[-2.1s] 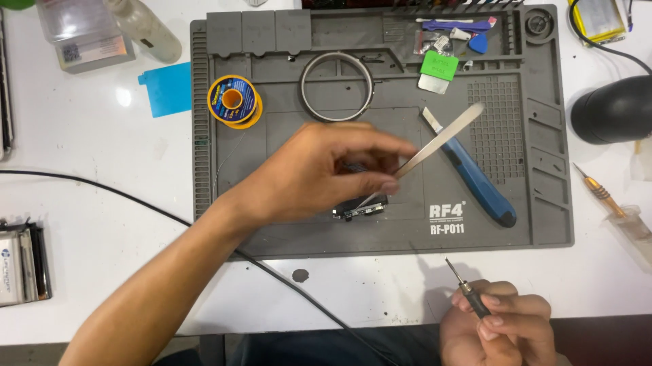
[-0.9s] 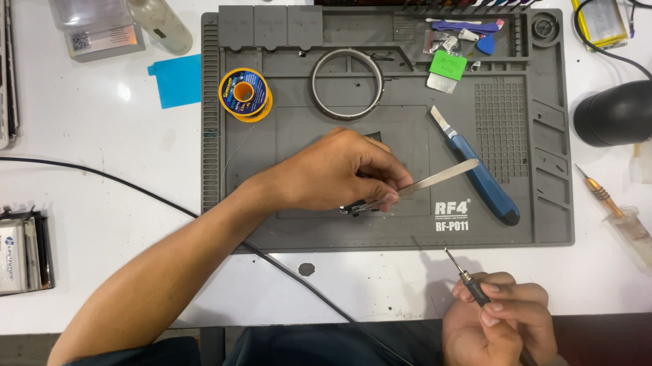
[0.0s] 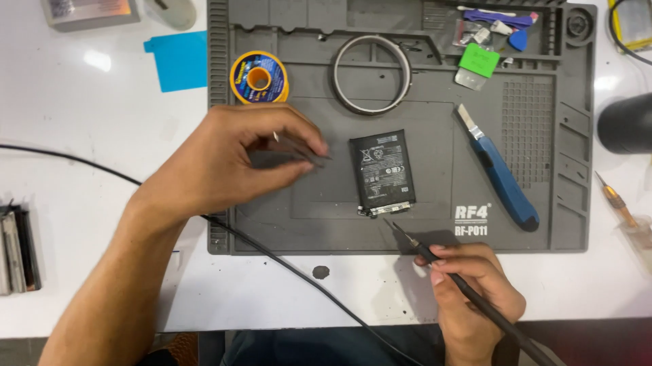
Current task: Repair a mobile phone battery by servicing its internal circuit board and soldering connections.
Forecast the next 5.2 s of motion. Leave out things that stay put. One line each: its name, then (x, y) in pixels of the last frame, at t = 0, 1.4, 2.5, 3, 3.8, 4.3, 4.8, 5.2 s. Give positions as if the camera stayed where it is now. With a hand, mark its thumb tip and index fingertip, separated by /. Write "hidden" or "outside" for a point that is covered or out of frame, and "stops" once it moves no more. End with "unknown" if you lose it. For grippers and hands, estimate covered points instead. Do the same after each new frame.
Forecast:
metal tweezers: (290, 150) (284, 141) (357, 207) stops
black soldering iron: (467, 290) (465, 290) (449, 280) stops
left hand: (309, 168)/(322, 156) (303, 135)/(314, 134) (333, 209)/(364, 192) (329, 211)/(365, 193) (324, 210)/(364, 193) stops
right hand: (435, 270)/(435, 271) (437, 270)/(439, 270) (414, 253)/(417, 256) stops

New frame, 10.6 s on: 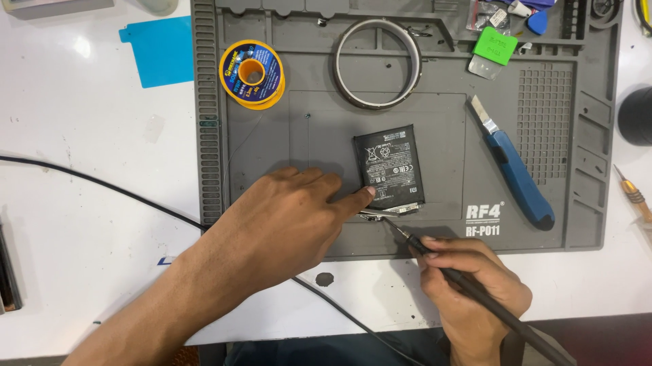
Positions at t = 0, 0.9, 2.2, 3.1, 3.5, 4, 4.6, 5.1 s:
metal tweezers: (359, 209) (292, 142) (264, 146) stops
black soldering iron: (466, 286) (500, 288) (500, 285) (494, 288) stops
left hand: (329, 216)/(367, 191) (304, 156)/(276, 146) (352, 212)/(339, 229) (350, 231)/(351, 238) (357, 219)/(361, 207) (357, 222)/(362, 228) (353, 223)/(359, 228) (345, 226)/(331, 235)
right hand: (421, 258)/(428, 258) (465, 261)/(478, 269) (470, 261)/(480, 262) (462, 253)/(465, 262) stops

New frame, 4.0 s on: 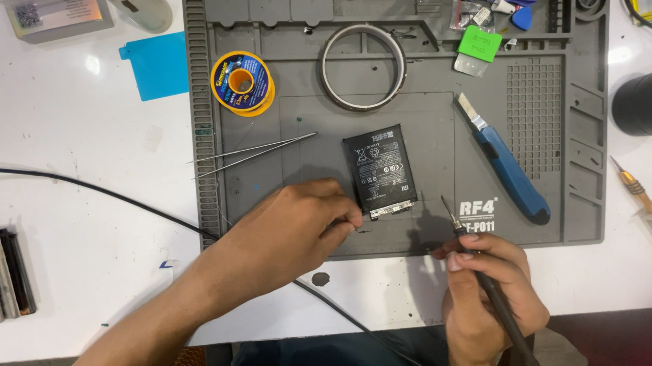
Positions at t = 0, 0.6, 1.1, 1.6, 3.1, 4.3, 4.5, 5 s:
black soldering iron: (489, 285) (490, 284) (489, 284) (488, 283) (447, 288) (443, 286) stops
left hand: (347, 221)/(353, 227) (343, 222)/(350, 227) (336, 226)/(323, 234) (308, 248)/(331, 240) (347, 214)/(337, 234) (339, 217)/(345, 235) (344, 215)/(345, 236) (362, 216)/(347, 234)
right hand: (451, 251)/(459, 259) (450, 251)/(458, 259) (450, 251)/(459, 259) (452, 252)/(461, 260) (412, 263)/(411, 277) (407, 265)/(406, 277) stops

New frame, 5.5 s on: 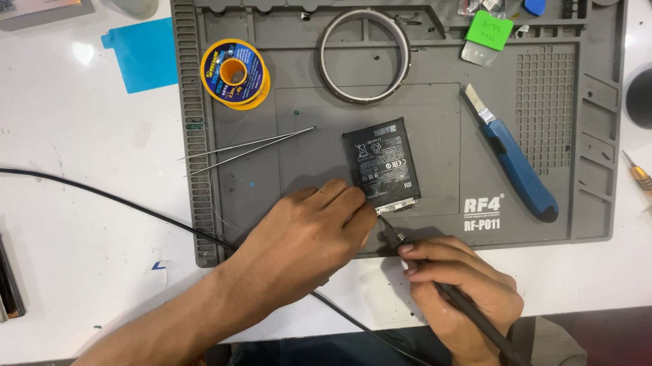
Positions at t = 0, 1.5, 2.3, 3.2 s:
black soldering iron: (447, 289) (447, 287) (448, 287) (463, 288)
left hand: (355, 215)/(346, 236) (361, 213)/(348, 234) (362, 214)/(349, 234) (365, 215)/(353, 216)
right hand: (408, 265)/(410, 278) (408, 263)/(408, 276) (410, 265)/(409, 275) (426, 259)/(424, 265)

